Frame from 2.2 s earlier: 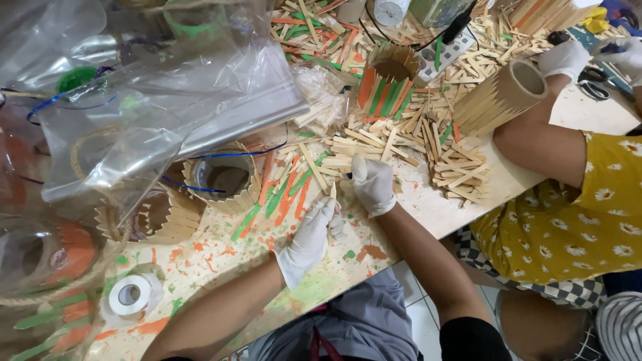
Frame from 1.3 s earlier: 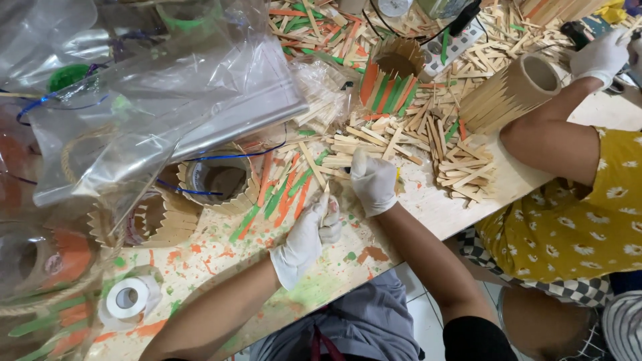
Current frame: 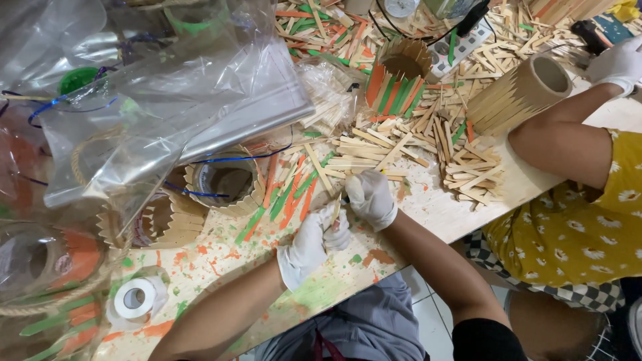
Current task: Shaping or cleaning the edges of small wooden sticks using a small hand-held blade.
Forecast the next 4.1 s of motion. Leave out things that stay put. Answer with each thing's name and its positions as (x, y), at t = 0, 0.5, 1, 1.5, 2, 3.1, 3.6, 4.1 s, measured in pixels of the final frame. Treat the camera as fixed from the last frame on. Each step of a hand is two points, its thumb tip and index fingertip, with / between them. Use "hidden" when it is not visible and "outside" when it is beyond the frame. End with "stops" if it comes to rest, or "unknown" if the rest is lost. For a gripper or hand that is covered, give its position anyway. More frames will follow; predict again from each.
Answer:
yellow and black utility knife: (367, 191) (375, 182) (373, 175) (380, 201) (535, 180) (416, 180) (410, 212) (381, 265)
wooden stick with pointed tip: (336, 210) (336, 207) (338, 204) (349, 216) (521, 168) hidden hidden hidden
flat wooden craft stick: (394, 151) (394, 151) (394, 151) (394, 151) (394, 151) (398, 151) (384, 180) (347, 216)
left hand: (333, 202)/(333, 229) (333, 201)/(349, 217) (314, 193)/(350, 210) (326, 203)/(338, 216) (336, 220)/(356, 231) (339, 207)/(364, 219) (341, 201)/(358, 209) (347, 212)/(351, 219)
right hand: (349, 186)/(356, 194) (360, 166)/(363, 181) (355, 171)/(357, 169) (351, 205)/(354, 204) (504, 178)/(502, 177) (402, 173)/(380, 151) (386, 192)/(376, 186) (344, 264)/(338, 236)

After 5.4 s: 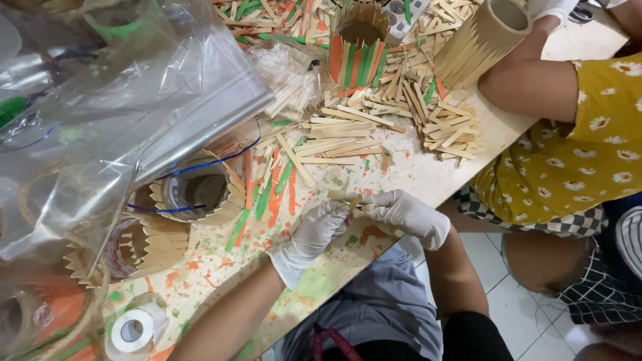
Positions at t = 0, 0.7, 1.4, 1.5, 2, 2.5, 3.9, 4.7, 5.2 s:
yellow and black utility knife: (393, 221) (388, 223) (386, 219) (383, 219) (383, 224) (382, 226) (397, 227) (437, 226) (422, 249)
flat wooden craft stick: (351, 205) (347, 203) (343, 201) (343, 203) (345, 206) (346, 209) (365, 212) (357, 191) (375, 227)
left hand: (350, 198)/(350, 216) (344, 199)/(346, 215) (342, 204)/(340, 222) (340, 205)/(339, 222) (343, 208)/(342, 224) (342, 215)/(341, 231) (361, 216)/(352, 231) (345, 199)/(361, 204) (381, 244)/(383, 247)
right hand: (361, 211)/(350, 200) (352, 209)/(343, 195) (353, 218)/(341, 203) (350, 212)/(339, 197) (349, 220)/(340, 206) (345, 223)/(334, 207) (359, 221)/(342, 192) (440, 208)/(429, 175) (424, 246)/(396, 241)

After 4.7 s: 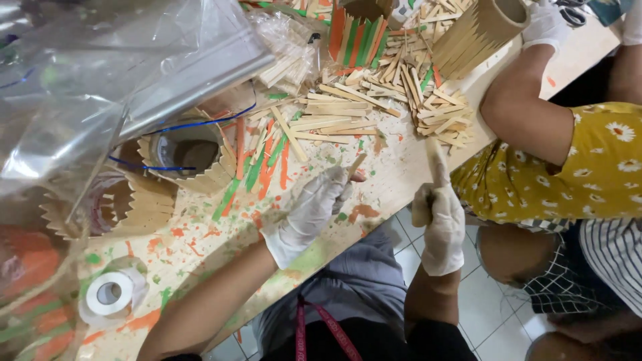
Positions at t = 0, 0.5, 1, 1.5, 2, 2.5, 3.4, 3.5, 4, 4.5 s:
yellow and black utility knife: (431, 204) (415, 226) (431, 265) (434, 268) (421, 266) (419, 266) (435, 269) (435, 270) (427, 265) (428, 265)
flat wooden craft stick: (353, 168) (376, 209) (411, 262) (412, 266) (410, 266) (408, 264) (411, 267) (411, 268) (411, 262) (416, 265)
left hand: (343, 173)/(358, 179) (376, 218)/(378, 221) (401, 268)/(405, 271) (400, 272)/(390, 285) (398, 273)/(397, 283) (395, 275)/(400, 281) (401, 273)/(410, 275) (400, 274)/(410, 274) (403, 271)/(413, 265) (411, 273)/(428, 257)
right hand: (436, 186)/(427, 154) (418, 222)/(390, 217) (419, 268)/(412, 231) (419, 272)/(408, 254) (404, 266)/(403, 237) (399, 264)/(400, 233) (414, 275)/(437, 265) (414, 277)/(426, 267) (402, 269)/(434, 258) (405, 268)/(428, 258)

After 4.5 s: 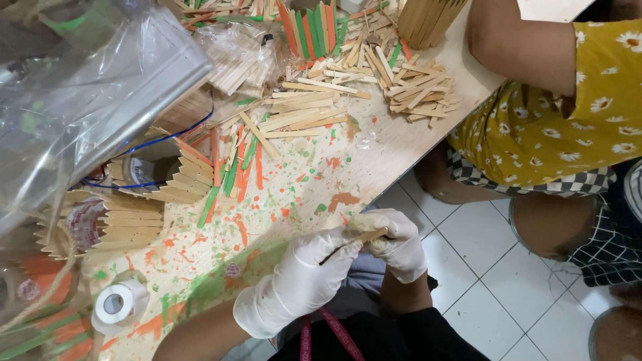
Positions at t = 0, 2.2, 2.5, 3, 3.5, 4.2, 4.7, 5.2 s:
yellow and black utility knife: (385, 238) (414, 220) (431, 195) (414, 195) (411, 195) (405, 199) (403, 199) (396, 200)
flat wooden craft stick: (365, 238) (306, 180) (318, 184) (322, 191) (323, 197) (323, 204) (329, 206) (326, 210)
left hand: (359, 246)/(378, 228) (322, 203)/(333, 201) (304, 196)/(320, 193) (309, 198)/(326, 192) (319, 200)/(309, 184) (306, 207)/(312, 232) (317, 222)/(316, 216) (319, 200)/(310, 245)
right hand: (367, 244)/(379, 229) (415, 201)/(421, 187) (466, 178)/(435, 149) (453, 169)/(397, 191) (440, 173)/(386, 167) (429, 184)/(384, 173) (427, 186)/(382, 176) (398, 205)/(366, 179)

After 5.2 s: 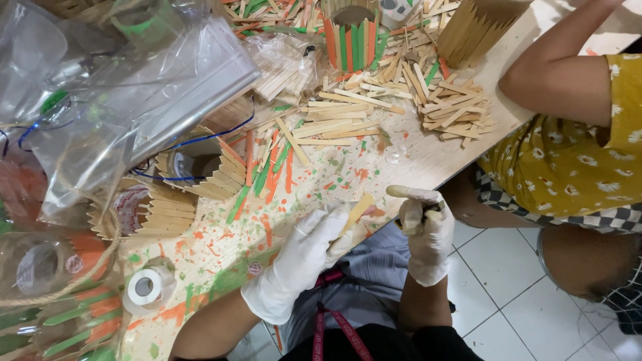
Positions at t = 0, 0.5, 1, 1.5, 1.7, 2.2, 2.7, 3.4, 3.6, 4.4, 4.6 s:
yellow and black utility knife: (423, 213) (406, 225) (392, 230) (399, 225) (393, 229) (405, 225) (408, 214) (406, 212) (409, 218) (412, 219) (407, 216)
flat wooden craft stick: (356, 214) (369, 221) (358, 219) (352, 214) (354, 212) (354, 209) (355, 209) (360, 209) (367, 213) (358, 209) (360, 211)
left hand: (350, 204)/(337, 247) (364, 199)/(347, 243) (356, 199)/(339, 247) (351, 198)/(343, 239) (349, 203)/(355, 232) (344, 200)/(340, 231) (343, 204)/(342, 229) (347, 206)/(365, 204) (360, 206)/(369, 210) (346, 203)/(341, 225) (350, 202)/(341, 226)
right hand: (425, 218)/(393, 189) (372, 219)/(381, 225) (347, 226)/(360, 232) (356, 218)/(362, 218) (349, 217)/(360, 215) (364, 209)/(372, 207) (371, 205)/(388, 189) (367, 207)/(381, 192) (370, 207)/(379, 201) (373, 213)/(388, 209) (365, 219)/(380, 208)

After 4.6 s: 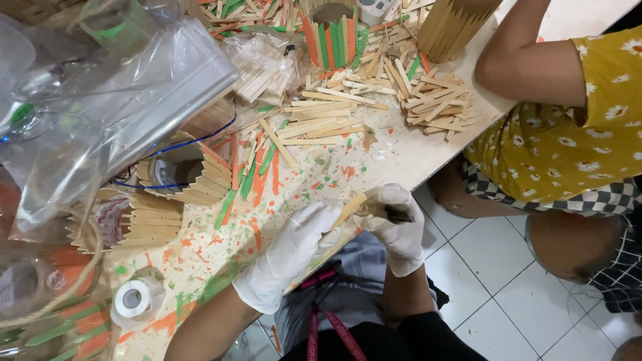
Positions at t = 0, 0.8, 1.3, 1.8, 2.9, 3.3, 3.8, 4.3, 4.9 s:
yellow and black utility knife: (393, 214) (367, 215) (375, 198) (392, 192) (370, 181) (368, 172) (365, 166) (371, 146) (356, 170)
flat wooden craft stick: (347, 212) (357, 217) (349, 191) (348, 193) (343, 179) (340, 171) (333, 165) (332, 163) (327, 171)
left hand: (336, 203)/(328, 228) (348, 214)/(348, 224) (343, 194)/(344, 195) (337, 194)/(341, 203) (337, 177)/(336, 200) (334, 177)/(332, 201) (330, 175)/(324, 198) stops
right hand: (352, 220)/(366, 208) (345, 212)/(358, 218) (379, 185)/(364, 174) (396, 182)/(374, 175) (355, 182)/(352, 167) (351, 170)/(346, 156) (353, 163)/(350, 151) (355, 144)/(355, 140) (340, 170)/(337, 162)

